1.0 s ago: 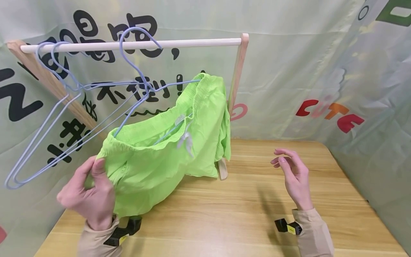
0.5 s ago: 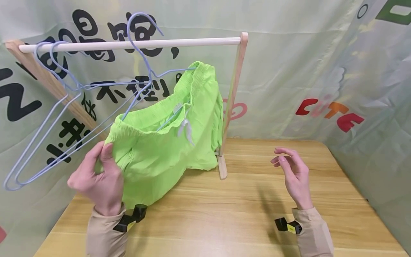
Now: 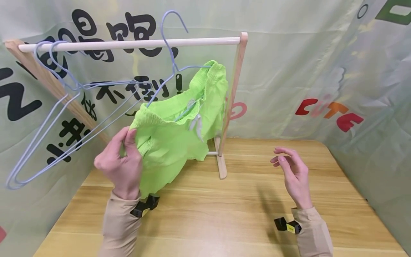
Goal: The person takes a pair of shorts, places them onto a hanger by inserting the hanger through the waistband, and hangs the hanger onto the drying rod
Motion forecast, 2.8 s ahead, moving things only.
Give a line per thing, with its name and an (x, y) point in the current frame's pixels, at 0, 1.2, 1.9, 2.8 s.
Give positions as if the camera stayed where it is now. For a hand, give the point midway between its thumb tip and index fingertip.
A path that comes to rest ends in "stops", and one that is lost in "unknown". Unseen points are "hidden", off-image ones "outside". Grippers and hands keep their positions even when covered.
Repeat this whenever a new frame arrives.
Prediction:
lime green shorts: (178, 132) (198, 137) (200, 141) hidden
light blue wire hanger: (175, 72) (207, 75) (210, 81) hidden
left hand: (135, 128) (170, 121) (176, 126) unknown

